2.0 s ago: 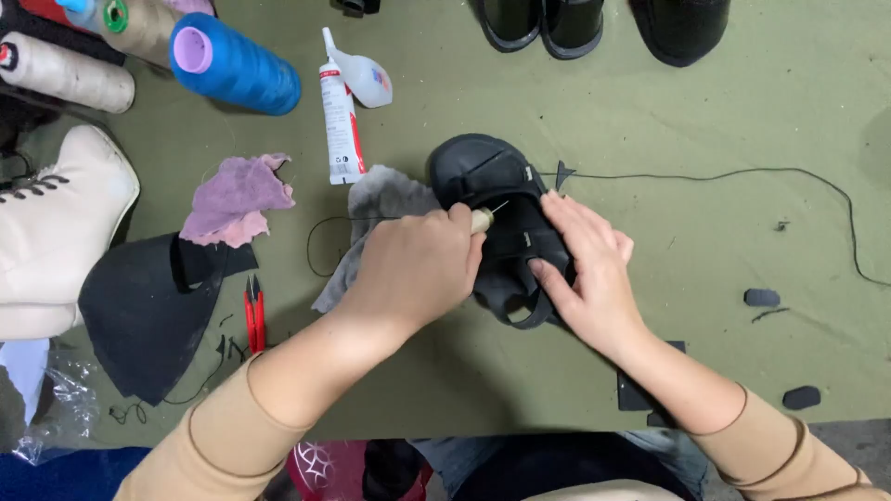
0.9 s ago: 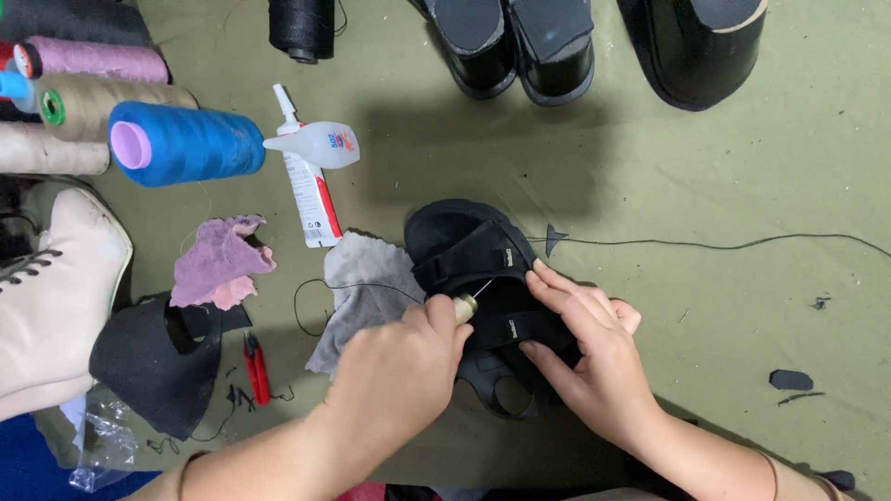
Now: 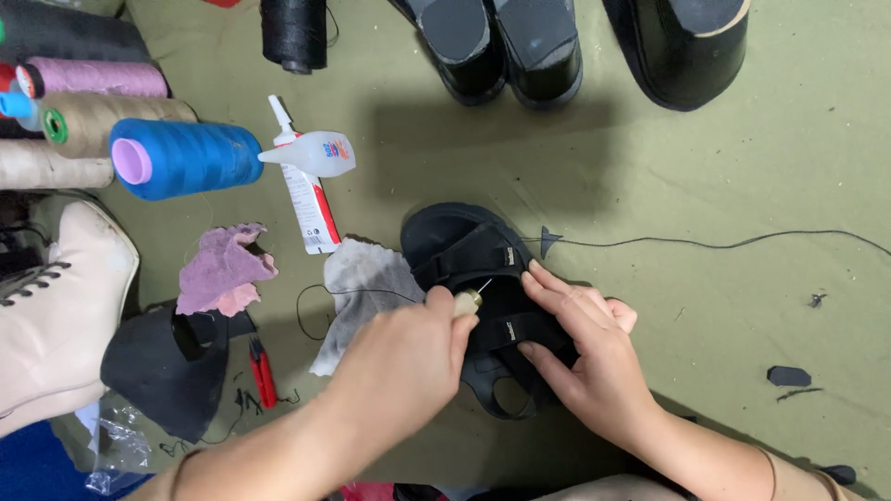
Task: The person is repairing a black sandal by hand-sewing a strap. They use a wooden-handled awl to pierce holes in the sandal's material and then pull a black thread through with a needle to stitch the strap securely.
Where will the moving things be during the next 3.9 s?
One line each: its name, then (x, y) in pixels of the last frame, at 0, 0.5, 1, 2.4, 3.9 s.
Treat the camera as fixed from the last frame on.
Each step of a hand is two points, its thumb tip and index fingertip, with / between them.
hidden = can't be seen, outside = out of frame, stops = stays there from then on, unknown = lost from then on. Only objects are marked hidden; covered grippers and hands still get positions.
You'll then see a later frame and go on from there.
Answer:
black sandal: (487, 301) (487, 298) (486, 297) (476, 317) (447, 337)
wooden-handled awl: (466, 303) (471, 294) (473, 291) (430, 333) (417, 351)
left hand: (469, 320)/(442, 328) (472, 301)/(449, 326) (473, 286)/(444, 335) (433, 348)/(426, 329) (410, 369)/(418, 380)
right hand: (523, 347)/(521, 285) (524, 345)/(523, 281) (523, 343)/(521, 282) (505, 372)/(499, 329) (497, 368)/(482, 325)

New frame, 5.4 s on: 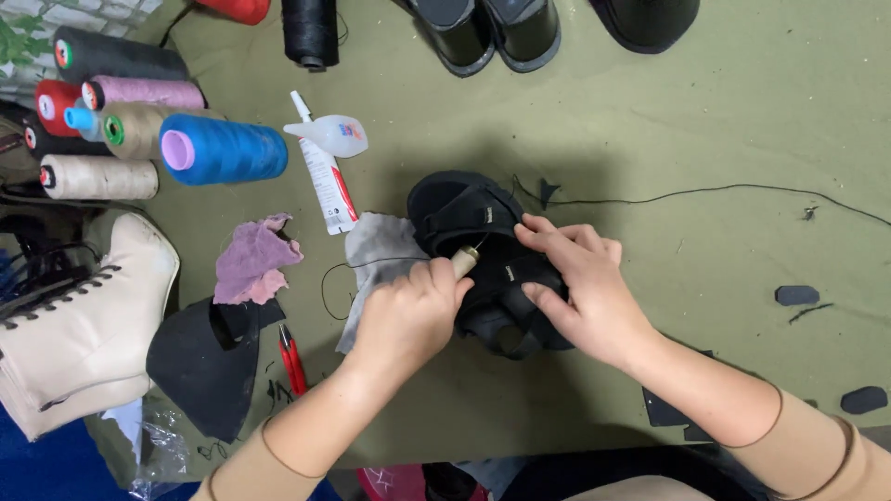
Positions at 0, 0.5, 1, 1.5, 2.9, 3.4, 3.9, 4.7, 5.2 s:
black sandal: (487, 259) (487, 252) (483, 253) (479, 255) (467, 266) (471, 260) (474, 260) (476, 254) (476, 251)
wooden-handled awl: (464, 260) (465, 252) (452, 264) (438, 272) (430, 292) (440, 280) (445, 265) (456, 245) (456, 250)
left hand: (468, 278)/(434, 282) (470, 261)/(444, 286) (457, 280)/(430, 281) (430, 272)/(439, 302) (426, 307)/(412, 322) (443, 302)/(414, 303) (448, 282)/(422, 289) (453, 246)/(435, 293) (463, 266)/(429, 273)
right hand: (529, 288)/(520, 235) (533, 283)/(519, 229) (528, 279)/(515, 226) (526, 282)/(505, 238) (519, 285)/(497, 243) (521, 286)/(496, 237) (522, 289)/(501, 235) (527, 284)/(502, 229) (525, 282)/(500, 227)

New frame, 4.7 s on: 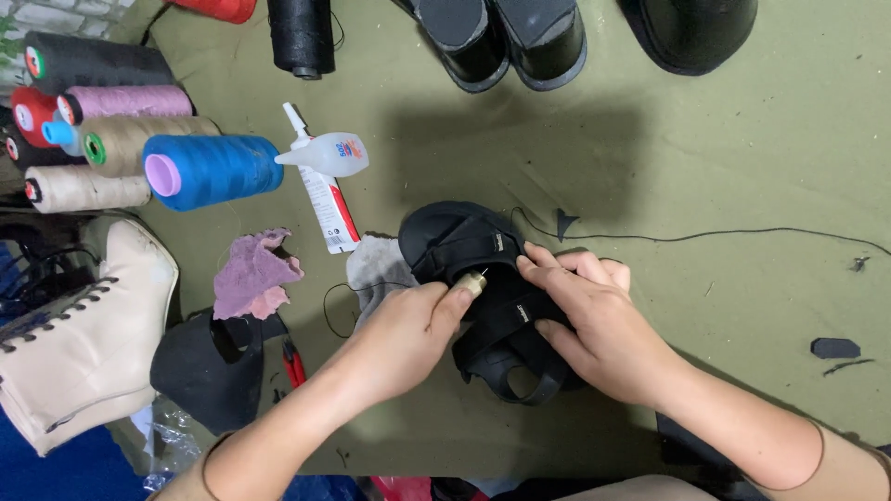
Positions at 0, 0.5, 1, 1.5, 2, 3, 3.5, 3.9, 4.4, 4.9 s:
black sandal: (490, 292) (491, 290) (490, 291) (496, 291) (461, 332) (452, 354) (454, 351) (464, 334) (455, 342) (453, 345)
wooden-handled awl: (469, 285) (468, 287) (473, 284) (476, 286) (414, 333) (405, 351) (408, 351) (417, 331) (405, 340) (403, 343)
long black thread: (657, 239) (657, 239) (657, 239) (657, 239) (657, 239) (523, 114) (556, 234) (560, 217) (533, 218) (509, 262)
left hand: (465, 287)/(445, 337) (476, 304)/(439, 313) (474, 296)/(454, 318) (488, 299)/(446, 311) (424, 345)/(414, 336) (409, 361)/(390, 369) (412, 361)/(405, 364) (420, 339)/(403, 334) (414, 347)/(395, 342) (414, 351)/(393, 347)
right hand: (546, 327)/(519, 267) (543, 324)/(518, 266) (542, 327)/(517, 266) (546, 327)/(522, 268) (487, 380)/(479, 273) (425, 173)/(430, 173) (437, 235)/(422, 224) (491, 320)/(482, 269) (498, 266)/(503, 242) (480, 311)/(487, 293)

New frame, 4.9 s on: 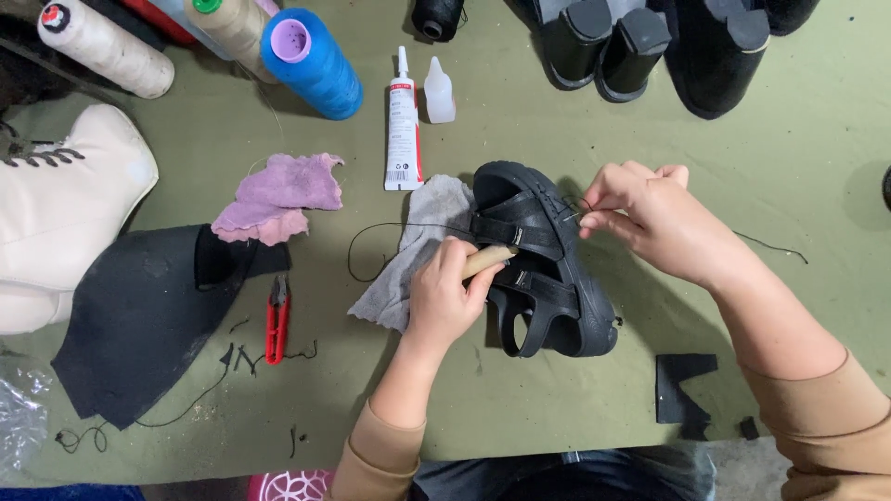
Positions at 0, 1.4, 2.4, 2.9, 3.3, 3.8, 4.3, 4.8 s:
black sandal: (544, 259) (544, 258) (543, 257) (547, 252) (529, 245) (515, 256) (512, 257) (498, 265)
wooden-handled awl: (489, 257) (488, 258) (490, 257) (510, 253) (520, 256) (509, 280) (509, 285) (499, 289)
long black thread: (585, 210) (579, 198) (629, 212) (665, 222) stops
left hand: (500, 265)/(474, 262) (496, 266)/(467, 261) (498, 265)/(465, 266) (523, 265)/(491, 264) (535, 279)/(491, 284) (515, 296)/(504, 320) (520, 307)/(494, 317) (499, 288)/(513, 304)
right hand: (586, 223)/(593, 210) (630, 219)/(628, 246) (631, 248)/(582, 227) (568, 256)/(593, 218) (561, 243)/(581, 214) (555, 258)/(565, 224) (554, 259)/(560, 223) (538, 264)/(541, 231)

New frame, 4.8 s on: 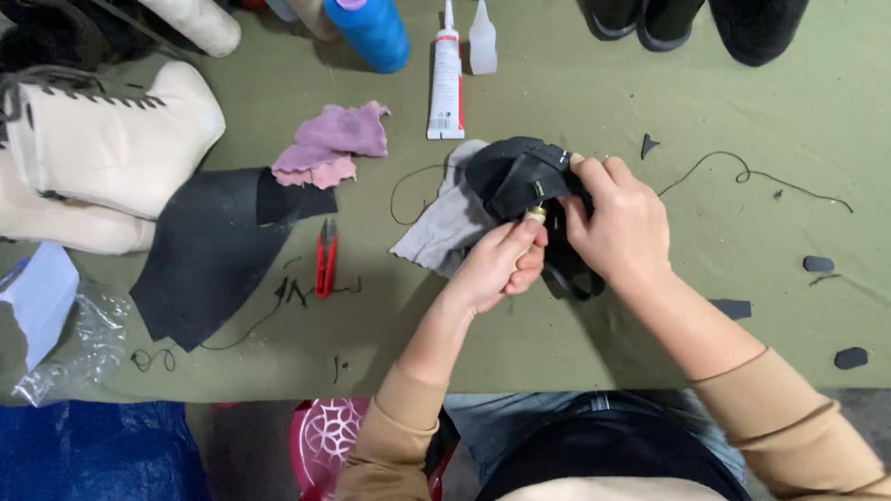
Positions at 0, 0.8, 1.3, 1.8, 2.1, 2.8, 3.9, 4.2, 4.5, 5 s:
wooden-handled awl: (532, 223) (537, 237) (529, 236) (536, 242) (531, 238) (534, 239) (538, 248) (530, 243) stops
left hand: (532, 221)/(545, 238) (530, 228)/(549, 250) (544, 246)/(521, 253) (532, 235)/(550, 256) (542, 245)/(530, 258) (535, 245)/(547, 261) (530, 241)/(550, 262) (545, 252)/(526, 264) (531, 245)/(548, 264) (539, 252)/(530, 265)

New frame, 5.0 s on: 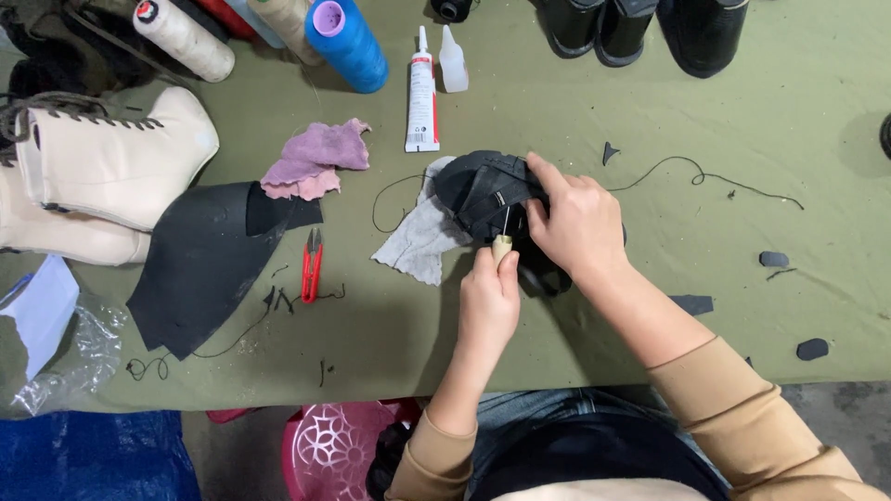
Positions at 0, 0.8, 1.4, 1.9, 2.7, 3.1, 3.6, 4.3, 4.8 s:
black sandal: (501, 212) (518, 201) (536, 195) (539, 187) (535, 189) (532, 192) (532, 192) (532, 197) (537, 200)
wooden-handled awl: (501, 248) (505, 254) (502, 230) (498, 214) (498, 201) (429, 235) (420, 237) (409, 240) (409, 240)
long black thread: (654, 167) (636, 150) (634, 143) (629, 139) (621, 139) (623, 145) (615, 142) (611, 144) (570, 153)
left hand: (508, 251)/(503, 265) (504, 258)/(516, 277) (506, 234)/(492, 265) (493, 216)/(500, 250) (498, 202)/(496, 234) (426, 241)/(426, 250) (444, 215)/(416, 184) (531, 192)/(519, 185) (527, 194)/(536, 183)
right hand: (539, 206)/(533, 163) (539, 183)/(572, 127) (554, 182)/(578, 132) (556, 175)/(543, 167) (542, 171)/(538, 169) (559, 176)/(559, 173) (569, 181)/(567, 179) (560, 188)/(553, 190) (552, 185)/(538, 172)

